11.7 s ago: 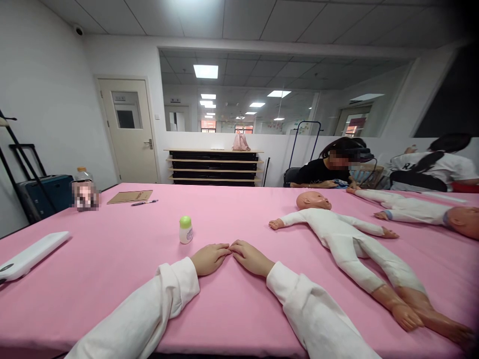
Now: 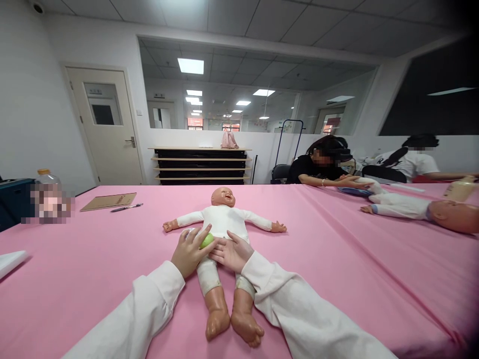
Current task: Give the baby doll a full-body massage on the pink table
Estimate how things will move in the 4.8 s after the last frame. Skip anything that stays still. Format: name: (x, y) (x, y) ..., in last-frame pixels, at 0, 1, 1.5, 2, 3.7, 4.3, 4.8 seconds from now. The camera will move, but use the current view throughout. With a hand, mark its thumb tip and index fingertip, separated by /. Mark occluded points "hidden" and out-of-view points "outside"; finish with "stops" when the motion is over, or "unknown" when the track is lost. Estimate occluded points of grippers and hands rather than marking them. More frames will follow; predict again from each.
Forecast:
small bottle with green cap: (201, 240) (180, 233) stops
left hand: (205, 246)/(217, 240) (188, 230)/(180, 215) (214, 260)/(227, 249) (218, 264)/(231, 255) (223, 189)/(217, 185) stops
right hand: (224, 230)/(213, 238) (224, 231)/(210, 237) (226, 229)/(210, 236) (225, 230)/(208, 237) (226, 189)/(224, 187) stops

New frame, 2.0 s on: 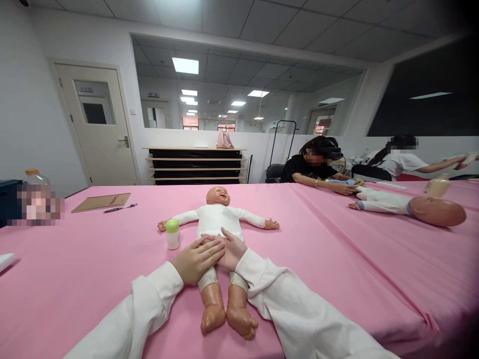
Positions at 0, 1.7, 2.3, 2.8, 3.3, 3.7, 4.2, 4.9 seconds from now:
left hand: (212, 261)/(225, 251) (217, 188)/(212, 185) stops
right hand: (220, 228)/(203, 235) (221, 188)/(219, 186) stops

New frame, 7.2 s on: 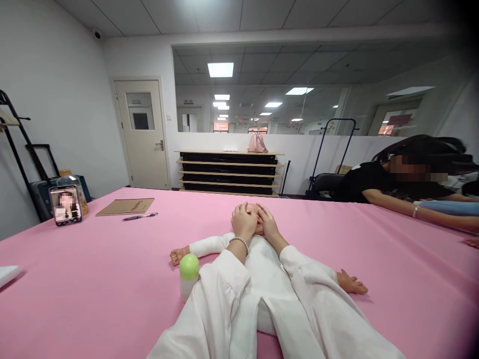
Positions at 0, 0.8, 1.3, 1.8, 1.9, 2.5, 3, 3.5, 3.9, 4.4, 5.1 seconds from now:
left hand: (252, 209)/(247, 202) (251, 210)/(247, 202) (251, 209)/(247, 202) (251, 209)/(247, 202) (249, 209)/(247, 202) (250, 209)/(247, 202) (250, 210)/(246, 203) (251, 210)/(247, 203) (245, 210)/(245, 203) (255, 224)/(245, 210) (254, 226)/(244, 212)
right hand: (257, 208)/(255, 203) (257, 210)/(255, 203) (257, 210)/(254, 204) (257, 210)/(255, 204) (260, 210)/(255, 204) (260, 210)/(255, 204) (258, 210)/(255, 204) (257, 211)/(255, 204) (262, 212)/(255, 205) (257, 223)/(261, 216) (256, 226)/(261, 216)

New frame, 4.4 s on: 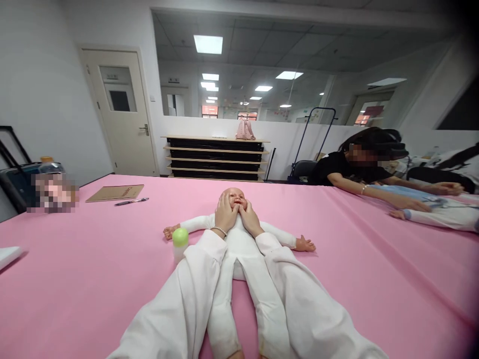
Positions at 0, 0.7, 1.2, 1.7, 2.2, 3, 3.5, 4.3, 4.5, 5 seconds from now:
left hand: (236, 203)/(228, 192) (235, 205)/(227, 193) (234, 205)/(227, 193) (234, 205)/(226, 194) (232, 205)/(226, 194) (232, 203)/(227, 193) (233, 204)/(227, 194) (227, 205)/(226, 195) stops

